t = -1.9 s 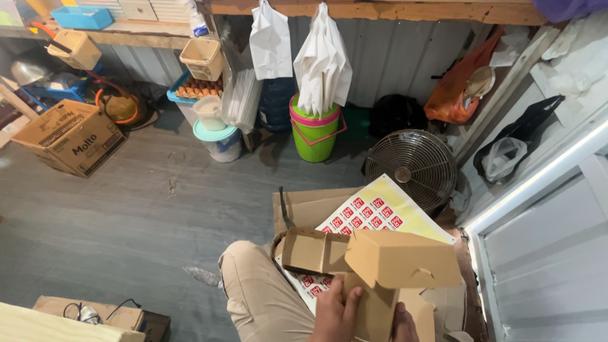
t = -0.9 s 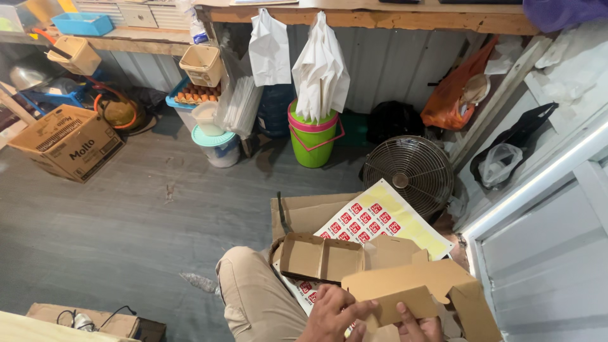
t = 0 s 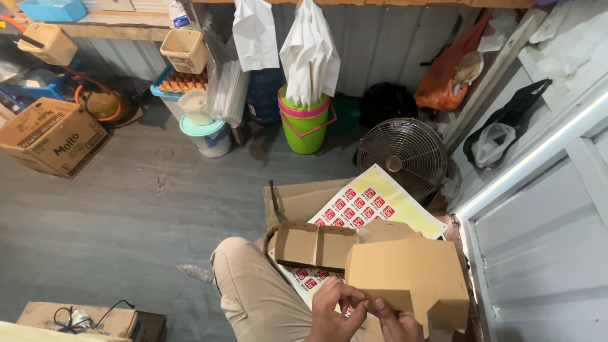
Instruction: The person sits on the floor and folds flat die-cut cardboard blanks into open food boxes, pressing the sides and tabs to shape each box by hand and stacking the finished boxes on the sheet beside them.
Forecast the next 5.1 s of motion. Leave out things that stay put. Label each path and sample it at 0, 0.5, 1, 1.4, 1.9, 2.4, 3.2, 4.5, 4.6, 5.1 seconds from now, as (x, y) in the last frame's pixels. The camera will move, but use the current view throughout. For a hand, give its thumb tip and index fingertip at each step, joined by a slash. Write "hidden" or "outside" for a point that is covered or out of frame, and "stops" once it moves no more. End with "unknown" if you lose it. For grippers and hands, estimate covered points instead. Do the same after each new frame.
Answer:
kraft cardboard clamshell box: (409, 280) (411, 282) (415, 280) (418, 285) (409, 283) (416, 289) (389, 270) (349, 307) stops
left hand: (364, 302)/(356, 298) (368, 301)/(359, 299) (372, 300)/(363, 299) (373, 300)/(364, 298) (374, 302)/(369, 301) (376, 305)/(372, 302) (361, 318)/(368, 281) (335, 336)/(338, 330) (333, 336)/(335, 331) (339, 336)/(342, 327)
right hand: (381, 302)/(382, 282) (385, 300)/(396, 277) (387, 299)/(400, 273) (390, 303)/(406, 275) (390, 305)/(398, 279) (392, 304)/(400, 278) (374, 299)/(373, 268) (347, 323)/(337, 321) (345, 323)/(337, 324) (350, 323)/(337, 315)

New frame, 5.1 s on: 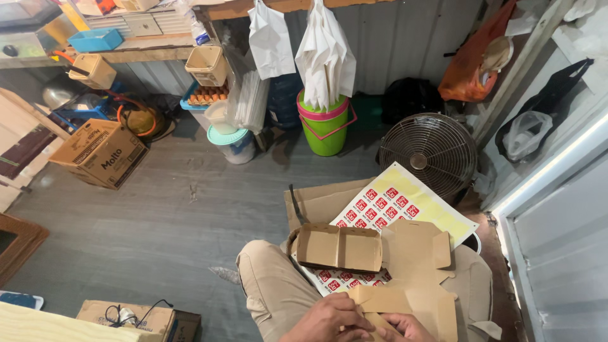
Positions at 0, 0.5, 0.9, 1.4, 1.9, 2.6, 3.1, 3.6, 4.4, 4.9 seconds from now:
kraft cardboard clamshell box: (380, 308) (379, 311) (377, 313) (381, 312) (380, 314) (387, 303) (398, 304) (392, 305) (374, 311) (374, 309)
left hand: (365, 338)/(368, 330) outside/(356, 335) outside/(352, 334) outside/(357, 335) outside/(367, 291) (378, 319)/(361, 273) (388, 340)/(372, 270) (364, 312)/(367, 264) (373, 322)/(370, 277) (368, 325)/(364, 301)
right hand: (378, 326)/(365, 318) (374, 330)/(361, 325) (373, 337)/(361, 330) (379, 337)/(365, 326) (379, 340)/(366, 324) (386, 318)/(377, 301) (412, 308)/(391, 282) (401, 296)/(405, 274) (390, 327)/(385, 314) (385, 327)/(383, 328)

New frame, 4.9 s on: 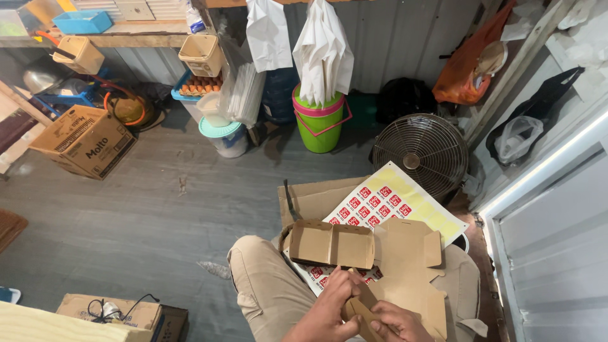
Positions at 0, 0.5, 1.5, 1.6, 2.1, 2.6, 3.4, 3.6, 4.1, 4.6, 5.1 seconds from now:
kraft cardboard clamshell box: (363, 306) (362, 306) (365, 316) (367, 317) (368, 319) (383, 285) (394, 278) (393, 279) (393, 276) (397, 278) (383, 289)
left hand: (357, 321)/(354, 298) (358, 318)/(347, 295) (364, 329)/(357, 299) (364, 332)/(354, 298) (363, 324)/(348, 290) (378, 333)/(370, 298) (368, 304)/(357, 300) (367, 305)/(360, 299) (378, 308)/(370, 301) (379, 321)/(371, 246) (363, 340)/(347, 251)
right hand: (373, 324)/(371, 324) (377, 326)/(374, 325) (372, 327)/(369, 327) (373, 334)/(372, 333) (373, 334)/(366, 323) (394, 297)/(392, 278) (388, 308)/(395, 283) (388, 309)/(398, 282) (393, 305)/(399, 279) (390, 305)/(400, 277) (461, 301)/(408, 277)

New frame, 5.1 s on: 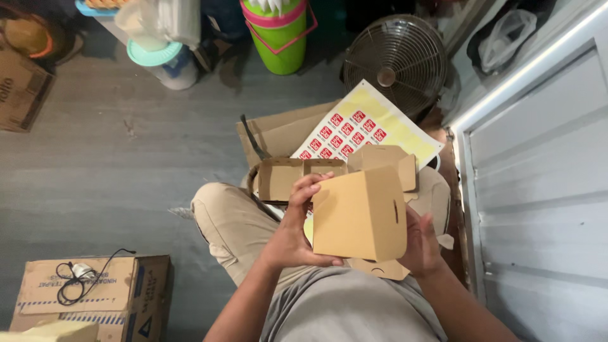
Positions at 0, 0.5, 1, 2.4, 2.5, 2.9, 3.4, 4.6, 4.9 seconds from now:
kraft cardboard clamshell box: (359, 215) (428, 256) (442, 232) (434, 242) (434, 241) (438, 241) (443, 219) (462, 182) (458, 180)
red and white logo sticker: (358, 118) (358, 118) (358, 118) (358, 118) (352, 113) hidden hidden (411, 168) (407, 172)
left hand: (342, 265)/(321, 185) (402, 300)/(430, 265) (350, 157)/(361, 143) (343, 141)/(341, 122) (343, 137)/(343, 123) (338, 133)/(342, 126) (330, 155)/(330, 148) (418, 177)/(416, 174) (411, 180)/(410, 176)
right hand: (432, 216)/(383, 199) (466, 237)/(415, 215) (494, 227)/(451, 201) (471, 218)/(437, 197) (471, 218)/(437, 197) (471, 218)/(438, 197) (475, 211)/(443, 190) (476, 153)/(435, 137) (475, 153)/(436, 135)

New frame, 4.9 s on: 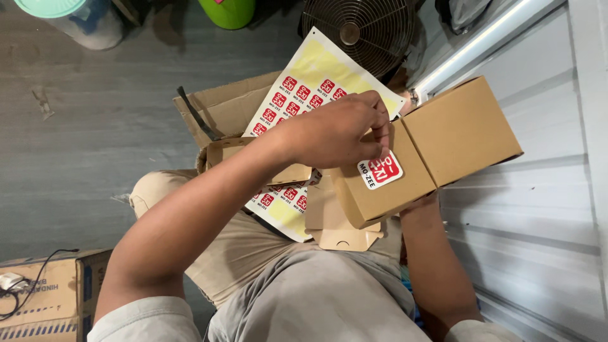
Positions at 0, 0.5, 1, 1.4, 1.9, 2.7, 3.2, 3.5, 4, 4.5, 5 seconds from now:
kraft cardboard clamshell box: (426, 152) (426, 155) (427, 169) (419, 193) (331, 186) (268, 155) (264, 157) (270, 156) (272, 155) (266, 154) (259, 158)
red and white logo sticker: (380, 170) (377, 177) (369, 194) (353, 215) hidden hidden hidden hidden hidden hidden hidden
left hand: (380, 157)/(379, 152) (381, 160)/(377, 151) (374, 209)/(369, 134) (363, 218)/(349, 151) (264, 216)/(267, 193) (235, 198)/(244, 192) (232, 189)/(234, 188) (241, 189)/(246, 187) (251, 173)/(218, 137) (229, 156)/(218, 136) (368, 315)/(378, 316)
right hand: (444, 123)/(404, 103) (443, 126)/(402, 106) (436, 136)/(396, 116) (438, 161)/(400, 139) (397, 136)/(375, 132) (316, 178)/(318, 170) (309, 178)/(312, 168) (307, 183)/(318, 172) (310, 185)/(316, 166) (370, 187)/(389, 174) (381, 185)/(386, 179)

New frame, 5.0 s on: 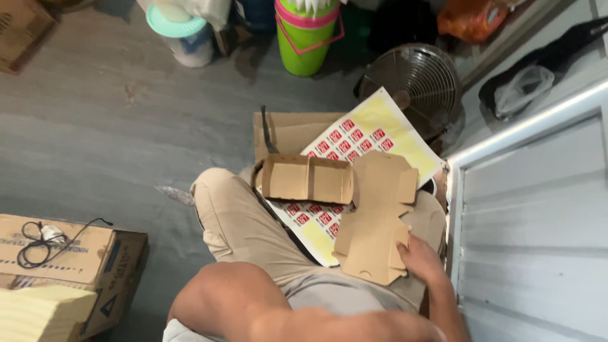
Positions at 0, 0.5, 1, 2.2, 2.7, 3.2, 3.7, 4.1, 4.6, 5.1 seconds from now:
flat die-cut cardboard blank: (377, 217) (377, 217) (377, 217) (379, 222) (387, 224) (383, 222) (378, 222) (381, 219) (380, 220) (375, 219)
left hand: (392, 334)/(404, 333) (398, 270)/(410, 265) (360, 242)/(365, 240) (352, 249)/(355, 246) (343, 241)/(337, 216) (343, 239)/(336, 238) (337, 238)/(333, 234) (333, 224)/(337, 227) (335, 240)/(337, 231) (336, 225)/(336, 220)
right hand: (398, 242)/(404, 238) (402, 230)/(415, 232) (400, 236)/(411, 236) (395, 247)/(403, 254) (403, 246)/(408, 255) (399, 244)/(396, 239) (385, 247)/(381, 246) (410, 243)/(385, 236) (377, 258)/(383, 235) (402, 233)/(382, 229)

